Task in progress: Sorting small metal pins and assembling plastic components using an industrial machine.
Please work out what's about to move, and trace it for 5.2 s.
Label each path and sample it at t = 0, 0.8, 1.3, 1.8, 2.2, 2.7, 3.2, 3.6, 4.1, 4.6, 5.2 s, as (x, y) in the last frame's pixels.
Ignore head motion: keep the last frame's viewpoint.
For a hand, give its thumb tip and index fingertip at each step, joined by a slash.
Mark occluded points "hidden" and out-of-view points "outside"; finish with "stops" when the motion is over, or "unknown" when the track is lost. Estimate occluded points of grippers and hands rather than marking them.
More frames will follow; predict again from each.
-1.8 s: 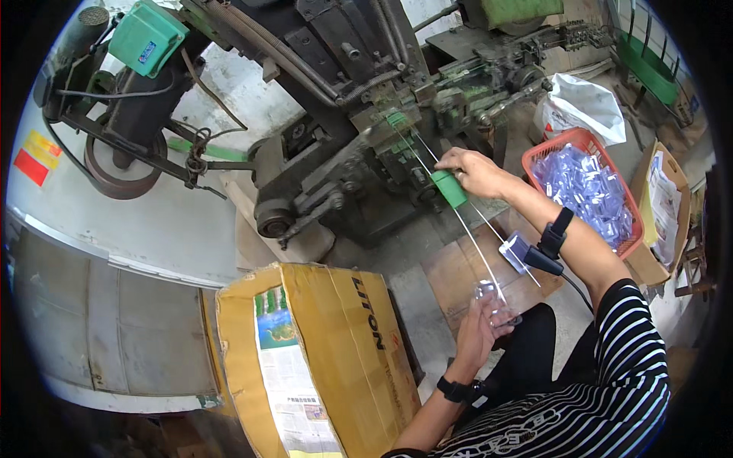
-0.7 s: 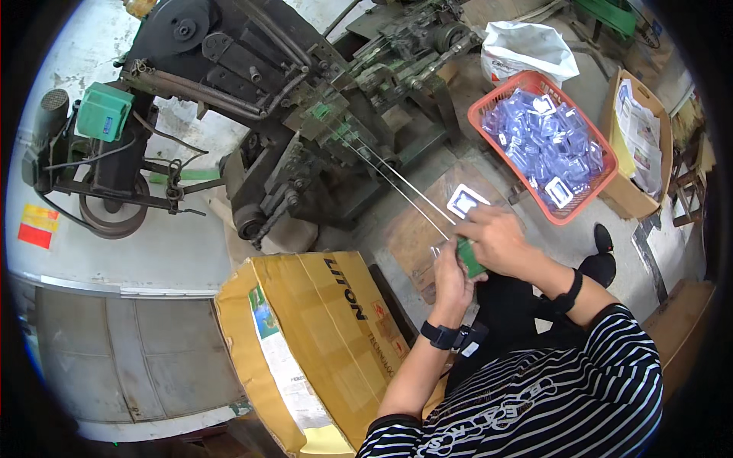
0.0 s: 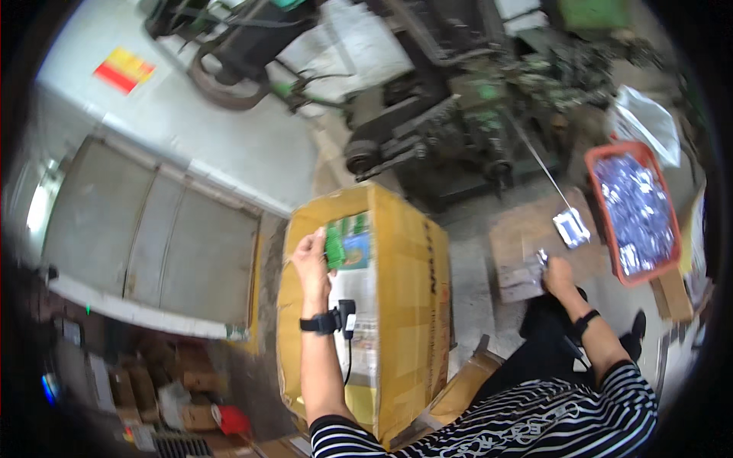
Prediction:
stack of green clips: (334, 246) (349, 253) hidden hidden hidden hidden hidden hidden hidden hidden hidden
clear plastic blister tray: (541, 262) (551, 242) (546, 241) (539, 240) hidden hidden hidden hidden hidden hidden hidden
left hand: (319, 229)/(329, 238) (361, 250)/(355, 244) (362, 252)/(350, 246) (318, 280)/(313, 271) (474, 270)/(457, 235) (668, 306)/(671, 292) unknown
right hand: (548, 270)/(549, 267) (559, 241)/(558, 237) (552, 250)/(553, 245) (554, 251)/(555, 237) (579, 289)/(579, 279) outside outside unknown

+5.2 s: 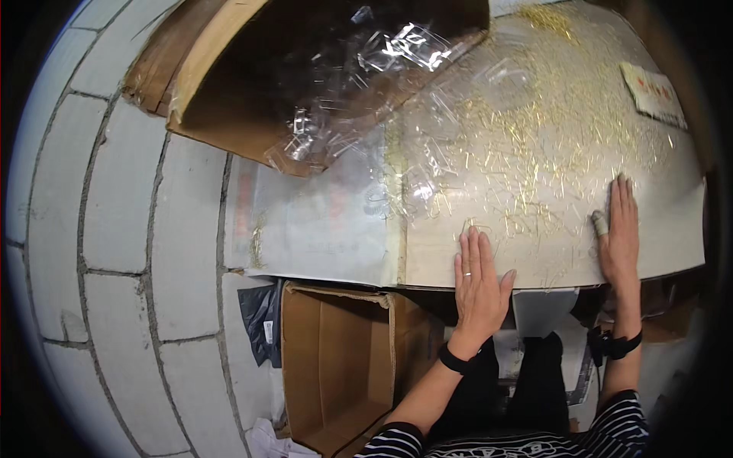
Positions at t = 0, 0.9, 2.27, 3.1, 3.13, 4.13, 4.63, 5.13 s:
small clear plastic box: (421, 192) (421, 192) (421, 192) (397, 190) (398, 186) (505, 344) (524, 340) (526, 331)
bunch of gold metal pins: hidden hidden hidden hidden hidden hidden (551, 237) (526, 331)
left hand: (508, 270)/(479, 234) (304, 208)/(287, 200) (358, 218)/(337, 198) (385, 199)/(382, 212) (387, 200)/(385, 213) (487, 343)/(502, 334) (514, 313)/(530, 313) (513, 314)/(529, 316)
right hand: (601, 215)/(616, 180) (598, 209)/(614, 177) (600, 209)/(615, 177) (584, 209)/(607, 177) (579, 211)/(603, 179) (527, 342)/(532, 332) (538, 268)/(544, 235) (581, 347)/(577, 332)

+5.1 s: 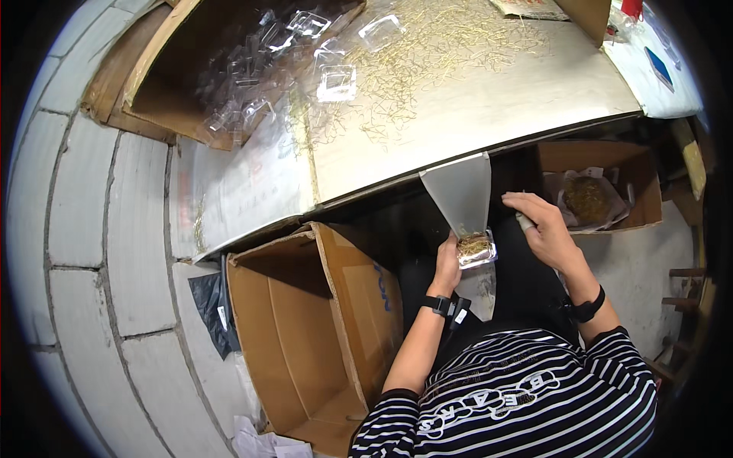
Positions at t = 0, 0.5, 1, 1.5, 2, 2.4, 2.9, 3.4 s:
small clear plastic box: (475, 248) (474, 262) (472, 254) (479, 247) (471, 271) (464, 261) (466, 269) (460, 254)
bunch of gold metal pins: (473, 245) (474, 262) (469, 252) (478, 242) (470, 271) (465, 268) (467, 275) (460, 263)
left hand: (452, 230)/(471, 231) (463, 256)/(472, 248) (453, 235)/(464, 235) (455, 224)/(475, 224) (453, 247)/(470, 246) (448, 246)/(465, 240) (444, 246)/(469, 250) (436, 243)/(457, 239)
right hand: (526, 218)/(511, 200) (388, 122)/(385, 93) (434, 138)/(425, 106) (515, 238)/(495, 222) (484, 275)/(472, 250) (480, 263)/(470, 242) (464, 254)/(458, 247) (484, 250)/(472, 223)

